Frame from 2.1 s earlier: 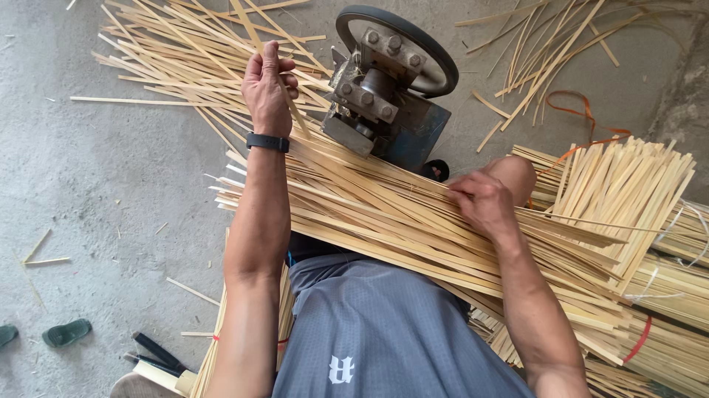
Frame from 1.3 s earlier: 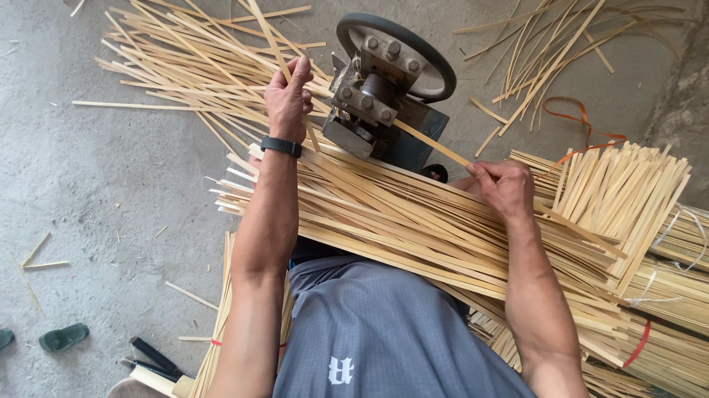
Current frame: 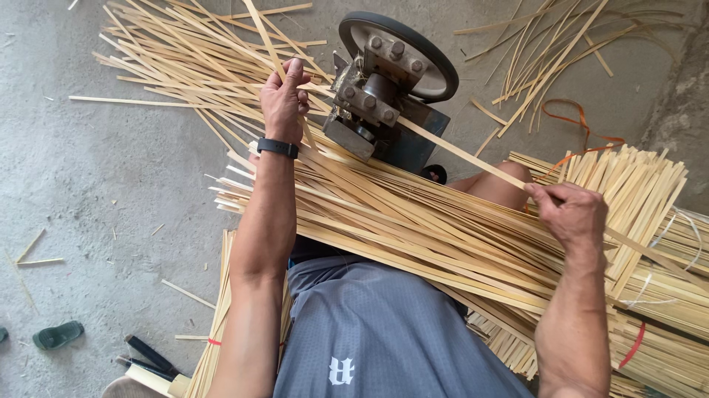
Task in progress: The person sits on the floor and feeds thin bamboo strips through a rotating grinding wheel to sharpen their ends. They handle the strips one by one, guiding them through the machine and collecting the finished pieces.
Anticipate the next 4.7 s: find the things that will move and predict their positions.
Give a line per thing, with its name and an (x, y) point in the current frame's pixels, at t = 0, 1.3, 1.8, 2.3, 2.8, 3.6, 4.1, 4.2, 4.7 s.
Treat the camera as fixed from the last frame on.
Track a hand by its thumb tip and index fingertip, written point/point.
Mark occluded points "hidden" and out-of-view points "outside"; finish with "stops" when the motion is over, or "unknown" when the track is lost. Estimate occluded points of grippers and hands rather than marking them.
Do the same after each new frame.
bunch of thin bamboo strips: (275, 57) (273, 60) (277, 61) (269, 57) (274, 54) (287, 52) (254, 51) (254, 44) (266, 55)
flat bamboo strip: hidden hidden (444, 188) (489, 194) (470, 167) (247, 42) hidden hidden hidden
flat bamboo strip: hidden hidden hidden hidden hidden (440, 186) (522, 188) (523, 188) (429, 146)
left hand: (295, 62)/(299, 62) (296, 66)/(298, 66) (298, 67)/(302, 68) (287, 58)/(292, 59) (295, 60)/(299, 59) (298, 55)/(309, 53) (253, 48)/(271, 40) (258, 51)/(275, 46) (295, 55)/(292, 61)
right hand: (530, 187)/(539, 196) (457, 165)/(463, 166) (429, 183)/(433, 181) (497, 201)/(503, 197) (492, 177)/(494, 180) (427, 184)/(429, 181) (520, 194)/(525, 189) (520, 194)/(531, 189) (458, 166)/(461, 163)

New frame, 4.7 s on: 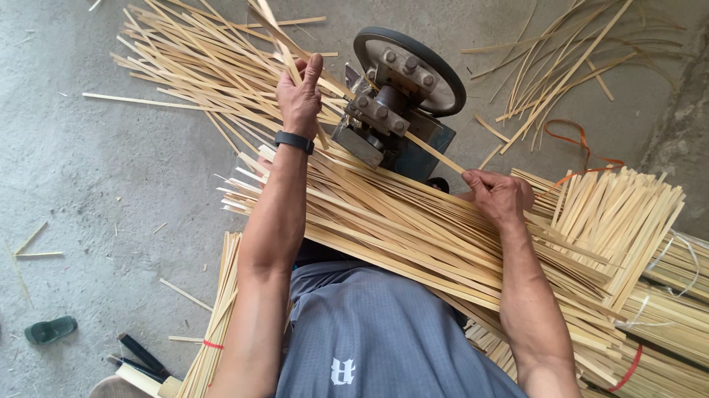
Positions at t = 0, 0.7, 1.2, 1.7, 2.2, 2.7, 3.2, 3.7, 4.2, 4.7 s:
bunch of thin bamboo strips: (287, 55) (286, 44) (268, 49) (292, 55) (295, 49) (260, 51) (302, 51) (303, 55) (300, 52) (283, 52)
flat bamboo strip: (438, 155) (280, 40) hidden hidden hidden hidden hidden hidden hidden hidden
flat bamboo strip: hidden (472, 200) (514, 197) (435, 154) (278, 41) hidden hidden hidden hidden hidden
flat bamboo strip: hidden hidden hidden hidden (458, 198) (520, 200) (432, 150) hidden hidden hidden
flat bamboo strip: hidden hidden hidden hidden hidden hidden hidden (457, 197) (482, 210) (555, 211)
left hand: (315, 58)/(311, 64) (295, 45)/(307, 50) (283, 45)/(293, 60) (318, 59)/(319, 66) (312, 53)/(319, 63) (278, 47)/(285, 61) (321, 61)/(326, 66) (318, 58)/(321, 71) (316, 54)/(320, 66) (303, 54)/(309, 56)
right hand: (465, 177)/(468, 174) (456, 193)/(459, 195) (518, 201)/(528, 196) (462, 176)/(464, 172) (446, 193)/(449, 192) (511, 197)/(519, 196) (456, 172)/(459, 170) (451, 191)/(454, 190) (473, 207)/(474, 208) (563, 211)/(571, 219)

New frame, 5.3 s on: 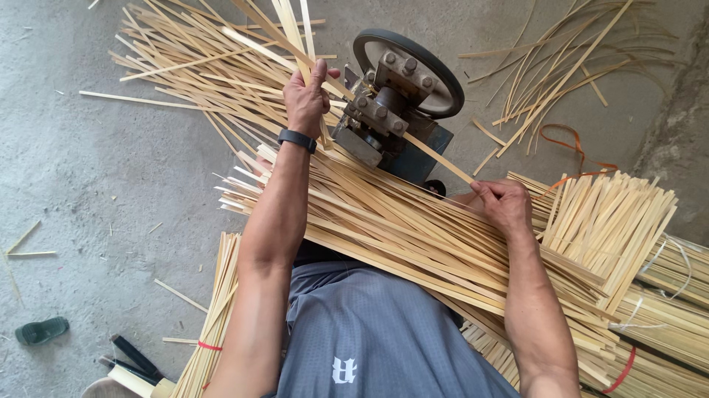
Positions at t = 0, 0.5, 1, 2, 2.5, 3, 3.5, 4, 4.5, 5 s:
bunch of thin bamboo strips: (301, 53) (290, 47) (266, 49) (300, 55) (285, 53) (293, 46) (275, 43) (228, 40) (246, 49) (261, 52)
flat bamboo strip: (441, 159) (269, 40) hidden hidden hidden hidden hidden hidden hidden hidden
flat bamboo strip: hidden (487, 210) (486, 184) hidden hidden hidden hidden hidden hidden hidden
flat bamboo strip: hidden hidden hidden (463, 203) (532, 210) (437, 153) (268, 37) hidden hidden hidden
flat bamboo strip: hidden hidden hidden hidden hidden hidden hidden (438, 199) (448, 202) (543, 208)
left hand: (319, 60)/(324, 66) (306, 55)/(313, 61) (294, 53)/(295, 58) (321, 54)/(319, 60) (307, 53)/(310, 56) (317, 56)/(322, 65) (294, 45)/(300, 52) (240, 47)/(266, 45) (260, 60)/(284, 58) (274, 60)/(295, 62)
right hand: (473, 185)/(476, 185) (475, 208)/(474, 209) (504, 197)/(510, 198) (461, 196)/(455, 201) (537, 215)/(544, 220) (467, 179)/(471, 176) (438, 205)/(439, 201) (430, 207)/(435, 196) (446, 201)/(447, 201) (551, 209)/(555, 217)

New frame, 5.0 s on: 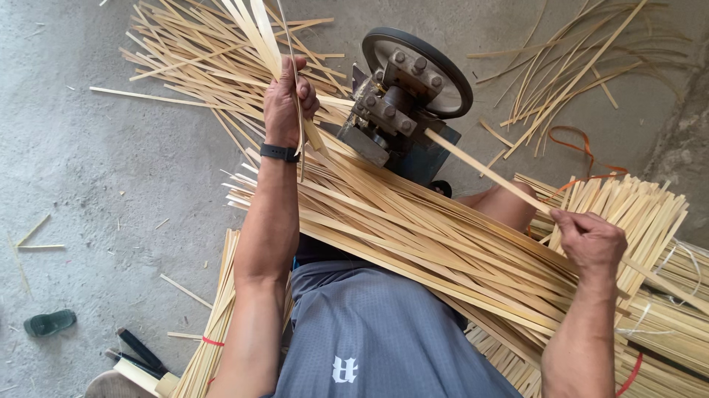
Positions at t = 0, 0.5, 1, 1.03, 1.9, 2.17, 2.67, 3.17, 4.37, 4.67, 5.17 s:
bunch of thin bamboo strips: (269, 53) (278, 54) (301, 51) (302, 51) (306, 36) (311, 61) (323, 77) (306, 60) (167, 82) (79, 93) (180, 108)
flat bamboo strip: (548, 210) (544, 215) (445, 162) (442, 161) hidden hidden hidden hidden hidden hidden hidden
left hand: (283, 61)/(303, 63) (305, 66)/(313, 77) (332, 65)/(328, 63) (333, 65)/(329, 64) (302, 94)/(333, 102) (290, 138)/(323, 143) (276, 167)/(314, 174) (285, 148)/(319, 130) (233, 159)/(239, 156) (225, 166)/(227, 164) (259, 139)/(266, 149)
right hand: (556, 211)/(561, 219) (547, 215)/(556, 221) (471, 177)/(474, 177) (471, 177)/(474, 178) (399, 65)/(419, 27) (392, 47)/(414, 14) (406, 57)/(450, 5) (381, 42)/(386, 16) outside outside outside

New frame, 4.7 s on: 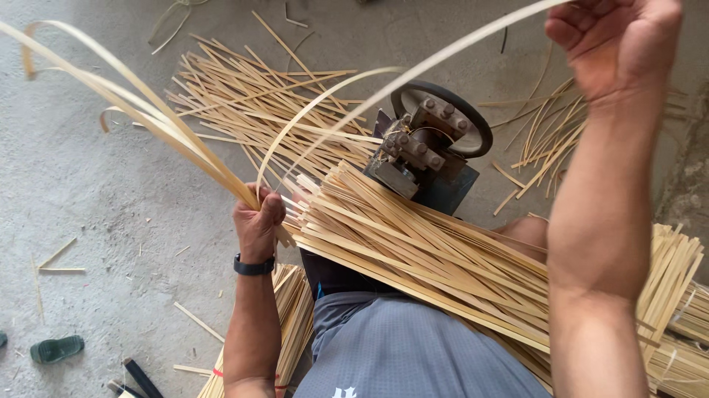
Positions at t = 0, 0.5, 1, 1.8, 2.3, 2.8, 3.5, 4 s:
bunch of thin bamboo strips: (166, 127) (242, 144) (256, 152) (349, 57) (578, 118) (593, 119) stops
flat bamboo strip: (476, 35) (515, 19) (537, 153) (701, 260) (615, 239) (530, 239) (337, 98) hidden
left hand: (271, 195)/(271, 194) (305, 174)/(308, 183) (294, 195)/(305, 193) (375, 64)/(374, 71) (580, 128)/(572, 111) (355, 83)/(353, 84) (378, 118)/(378, 115) (372, 118)/(373, 116)
right hand: outside (613, 54)/(593, 50) (672, 152)/(659, 153) (667, 239)/(664, 235) (617, 241)/(617, 237) (457, 193)/(463, 197) (472, 210)/(474, 212) (458, 138)/(456, 150)

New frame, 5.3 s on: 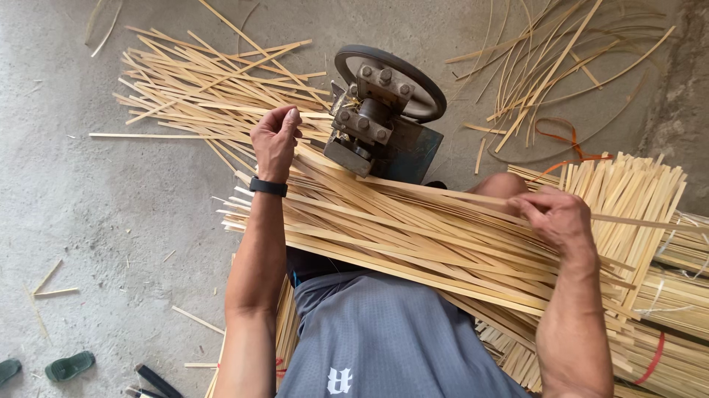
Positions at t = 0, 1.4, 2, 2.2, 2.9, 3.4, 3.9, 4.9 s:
flat bamboo strip: (515, 203) (240, 74) (264, 94) (246, 86) (247, 48) (212, 66) (237, 61) (266, 79)
flat bamboo strip: hidden (454, 197) (528, 199) (471, 180) (229, 64) (226, 57) (268, 60) (271, 63)
flat bamboo strip: hidden hidden hidden hidden (439, 196) (537, 196) (427, 161) hidden
left hand: (295, 111)/(296, 108) (292, 85)/(301, 86) (262, 86)/(280, 89) (278, 87)/(285, 93) (293, 80)/(303, 83) (251, 81)/(270, 83) (303, 89)/(307, 91) (286, 87)/(299, 89)
right hand: (509, 208)/(514, 203) (437, 193)/(438, 191) (528, 199)/(540, 204) (485, 188)/(494, 191) (431, 197)/(433, 194) (530, 200)/(537, 199) (457, 179)/(460, 177) (520, 204)/(516, 203)

